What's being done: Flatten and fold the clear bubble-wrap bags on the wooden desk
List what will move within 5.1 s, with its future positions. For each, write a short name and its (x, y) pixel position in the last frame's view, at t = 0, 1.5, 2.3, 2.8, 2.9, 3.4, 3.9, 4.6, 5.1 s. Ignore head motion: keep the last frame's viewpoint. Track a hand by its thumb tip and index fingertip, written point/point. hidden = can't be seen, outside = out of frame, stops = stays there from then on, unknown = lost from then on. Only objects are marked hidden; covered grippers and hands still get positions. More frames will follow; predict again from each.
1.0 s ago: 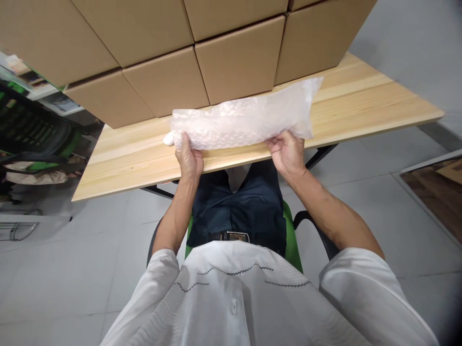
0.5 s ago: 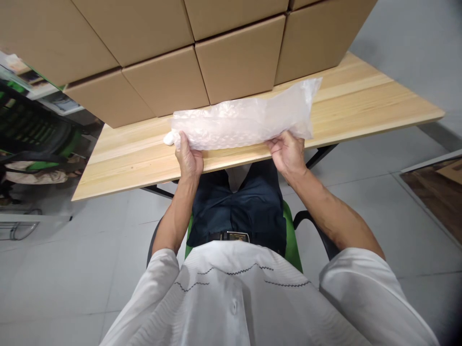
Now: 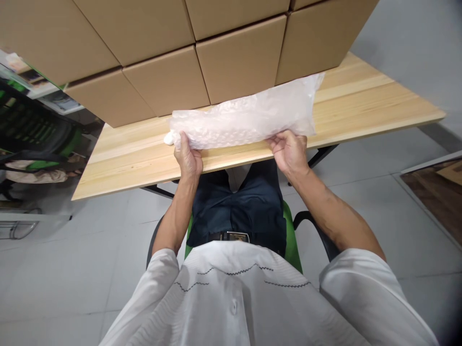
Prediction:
clear bubble-wrap bag: (245, 119) (242, 123) (243, 134) (236, 131) (236, 130) (237, 129) (236, 128) (241, 130) (240, 131)
left hand: (181, 127)/(185, 126) (203, 134)/(196, 136) (204, 158)/(200, 163) (196, 145)/(190, 155) (197, 145)/(190, 153) (193, 144)/(192, 145) (244, 163)/(240, 142) (236, 165)/(232, 146) (237, 168)/(231, 148)
right hand: (276, 127)/(281, 135) (261, 126)/(265, 129) (277, 148)/(275, 152) (279, 133)/(283, 138) (279, 129)/(282, 134) (277, 128)/(279, 130) (278, 129)/(279, 131) (288, 127)/(287, 130) (246, 152)/(238, 138)

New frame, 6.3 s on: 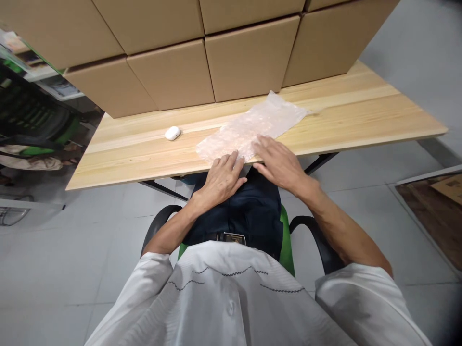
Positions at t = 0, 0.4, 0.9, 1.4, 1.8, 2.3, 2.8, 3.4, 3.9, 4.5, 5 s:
clear bubble-wrap bag: (250, 129) (248, 142) (256, 148) (251, 145) (251, 140) (251, 140) (250, 144) (251, 143) (247, 147) (251, 142) (247, 144)
left hand: (244, 179)/(245, 160) (225, 164)/(233, 148) (230, 157)/(238, 151) (246, 164)/(238, 154) (241, 157)/(238, 153) (217, 156)/(217, 152) (211, 150)/(212, 147) (202, 156)/(199, 157) (200, 176)/(199, 180) (201, 170)/(201, 173) (212, 137)/(215, 126)
right hand: (257, 162)/(250, 141) (263, 163)/(246, 159) (276, 153)/(269, 154) (320, 98)/(311, 103) (274, 163)/(262, 151) (283, 159)/(271, 155) (275, 159)/(272, 152) (293, 153)/(285, 153) (281, 177)/(281, 172) (309, 145)/(295, 140) (303, 151)/(294, 151)

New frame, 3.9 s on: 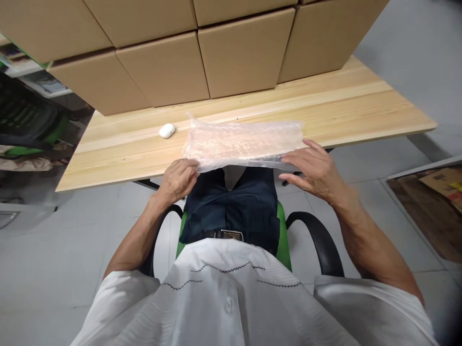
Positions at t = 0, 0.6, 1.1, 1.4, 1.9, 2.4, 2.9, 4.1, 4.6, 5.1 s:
clear bubble-wrap bag: (243, 144) (248, 139) (243, 140) (245, 138) (248, 140) (253, 142) (257, 149) (272, 152) (260, 134) (253, 113)
left hand: (196, 174)/(196, 178) (197, 168)/(198, 170) (208, 134)/(211, 123) (233, 125)/(237, 120) (240, 118)/(229, 126) (218, 126)/(226, 122) (212, 146)/(218, 148) (236, 170)/(231, 175) (210, 140)/(207, 144) (199, 112)/(196, 114)
right hand: (278, 173)/(277, 169) (306, 141)/(292, 137) (299, 147)/(290, 147) (291, 142)/(281, 142) (282, 126)/(283, 129) (305, 113)/(304, 123) (314, 114)/(313, 122) (324, 109)/(322, 118) (327, 103)/(322, 109) (319, 80)/(308, 86)

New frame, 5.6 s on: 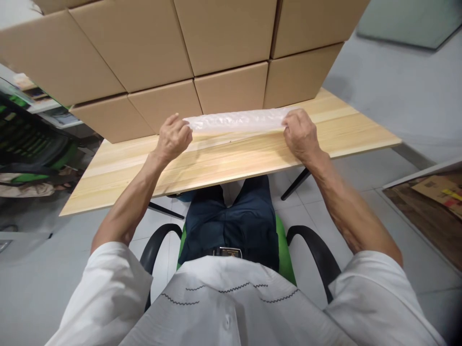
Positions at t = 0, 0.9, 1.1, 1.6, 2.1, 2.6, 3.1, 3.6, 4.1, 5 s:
clear bubble-wrap bag: (237, 122) (240, 146) (241, 146) (243, 144) stops
left hand: (189, 131)/(190, 137) (231, 155)/(226, 136) (229, 155)/(225, 139) (219, 151)/(219, 140) (215, 150)/(219, 139) (217, 144)/(220, 130) (251, 164)/(251, 149) (222, 142)/(218, 130) unknown
right hand: (283, 128)/(276, 125) (279, 160)/(272, 160) (278, 159)/(275, 161) (280, 159)/(277, 161) (285, 162)/(282, 145) (281, 164)/(274, 162) (282, 165)/(277, 164) stops

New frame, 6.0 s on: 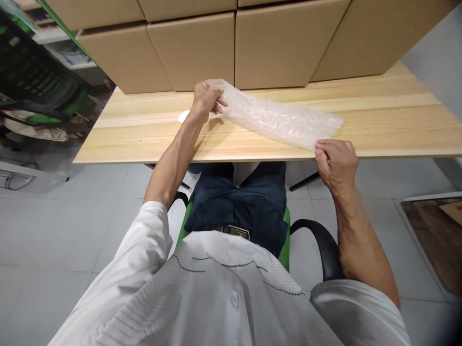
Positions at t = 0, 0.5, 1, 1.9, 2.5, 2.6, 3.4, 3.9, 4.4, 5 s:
clear bubble-wrap bag: (276, 119) (280, 117) (285, 120) (282, 115) (271, 120) (271, 119) (269, 118) (270, 119) (268, 117) (264, 117)
left hand: (230, 87)/(226, 90) (232, 92)/(230, 99) (232, 107)/(230, 110) (228, 105)/(231, 106) (215, 118)/(219, 120) (215, 120)/(218, 121) (267, 127)/(268, 111) (252, 122)/(248, 107) (247, 120)/(247, 105) (253, 119)/(246, 105)
right hand: (317, 148)/(310, 150) (317, 148)/(311, 151) (327, 144)/(322, 150) (311, 151)/(307, 145) unknown

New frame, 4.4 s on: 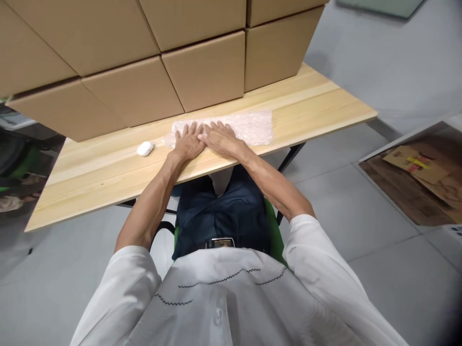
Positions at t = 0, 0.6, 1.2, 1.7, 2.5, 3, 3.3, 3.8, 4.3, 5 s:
left hand: (206, 137)/(202, 124) (210, 135)/(201, 124) (209, 137)/(200, 126) (217, 129)/(213, 119) (217, 129)/(211, 119) (204, 131)/(196, 122) stops
right hand: (195, 135)/(201, 125) (226, 129)/(228, 117) (239, 126)/(244, 114) (216, 128)/(221, 117) (229, 129)/(232, 117) (240, 125)/(248, 113) (246, 122)/(255, 112) (195, 131)/(200, 124) (228, 127)/(231, 116) (248, 122)/(256, 111)

